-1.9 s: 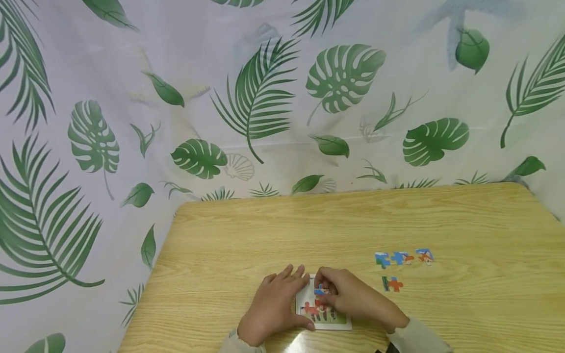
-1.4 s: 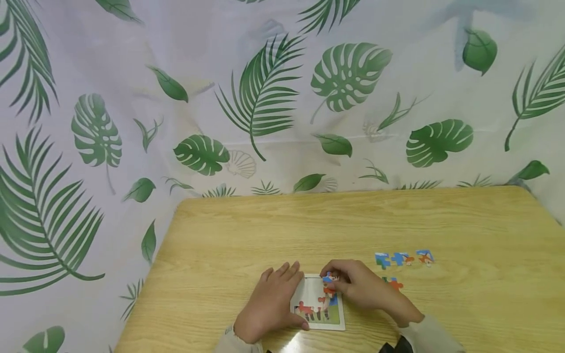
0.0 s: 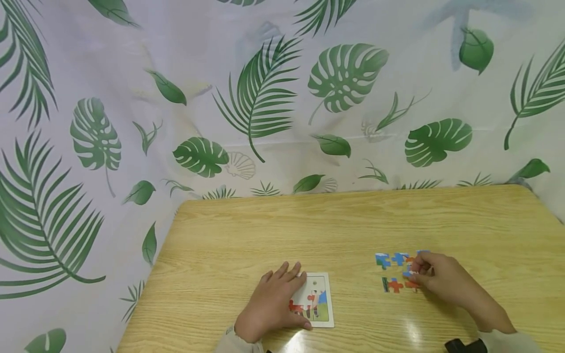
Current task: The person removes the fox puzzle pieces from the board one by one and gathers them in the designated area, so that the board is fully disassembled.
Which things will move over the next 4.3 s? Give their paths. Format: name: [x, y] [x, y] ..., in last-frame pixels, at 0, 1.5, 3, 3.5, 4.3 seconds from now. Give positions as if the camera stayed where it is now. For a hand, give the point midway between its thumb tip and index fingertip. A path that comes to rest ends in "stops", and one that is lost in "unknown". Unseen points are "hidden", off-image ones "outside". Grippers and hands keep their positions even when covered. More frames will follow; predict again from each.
white fox chest and blue puzzle piece: [319, 297] [319, 297] [315, 296] [315, 294] [340, 283]
right hand: [407, 268] [334, 283] [317, 289] [317, 289] [343, 273]

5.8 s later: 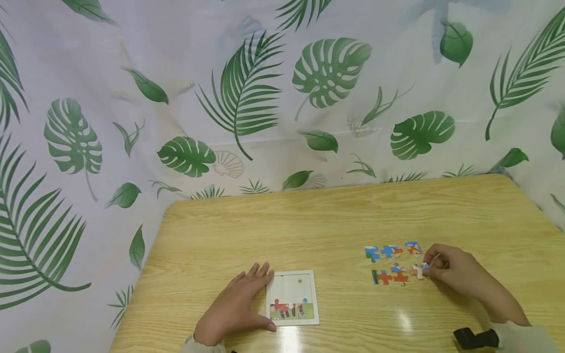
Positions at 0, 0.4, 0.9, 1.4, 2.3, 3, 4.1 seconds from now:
white square puzzle board: [292, 298] [292, 298] [293, 297] [306, 292] [323, 287] stops
orange and green corner puzzle piece: [279, 310] [279, 310] [279, 310] [279, 310] [310, 300] [312, 299] [321, 297]
right hand: [420, 261] [418, 261] [420, 264] [391, 249] [313, 290] [312, 292] [324, 284]

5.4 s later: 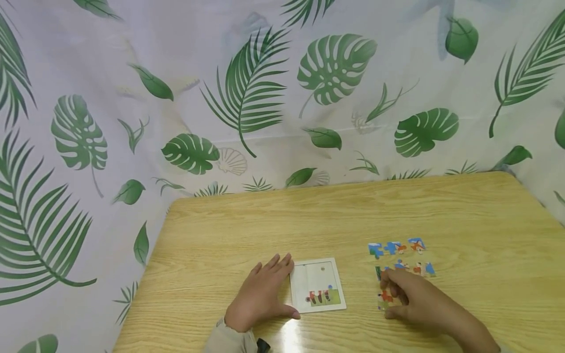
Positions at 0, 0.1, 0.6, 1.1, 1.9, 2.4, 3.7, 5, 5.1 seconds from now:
white square puzzle board: hidden hidden [316, 286] [316, 286] [314, 286] hidden [305, 287] [300, 286] [300, 286]
fox legs puzzle piece: [317, 298] [317, 298] [317, 298] [317, 298] [314, 299] [314, 298] [396, 286] [408, 294] [408, 294]
right hand: [382, 291] [383, 294] [385, 288] [356, 277] [318, 290] [317, 289] [393, 273] [407, 284] [407, 284]

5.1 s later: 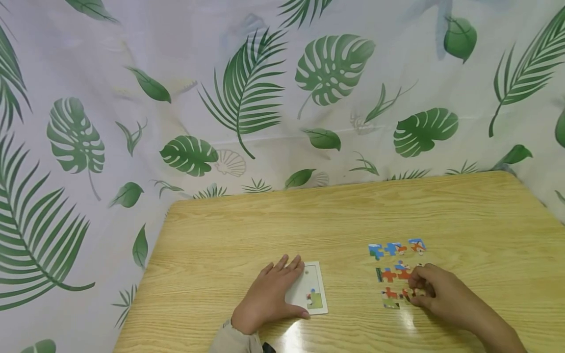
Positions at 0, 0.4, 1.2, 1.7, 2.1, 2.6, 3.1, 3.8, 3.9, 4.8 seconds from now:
white square puzzle board: [300, 288] [299, 289] [299, 288] [299, 288] [299, 288] [298, 288] [299, 288] [287, 289] [285, 288] hidden
green grass corner puzzle piece: [315, 299] [315, 299] [315, 299] [314, 300] [314, 300] [311, 293] [316, 293] [377, 275] [387, 275] [433, 288]
right hand: [407, 286] [395, 273] [325, 276] [316, 290] [316, 290] [315, 289] [320, 289] [373, 267] [385, 266] [429, 275]

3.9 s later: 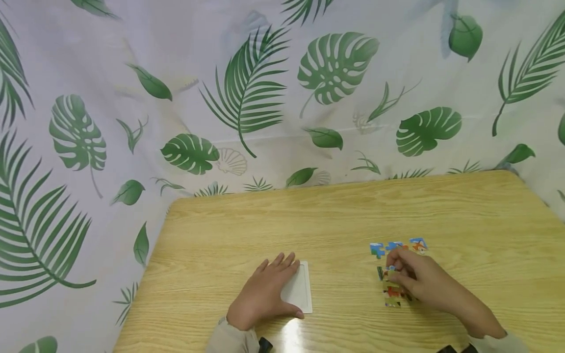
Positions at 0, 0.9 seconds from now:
green grass corner puzzle piece: [392, 277] [438, 289]
right hand: [386, 265] [431, 274]

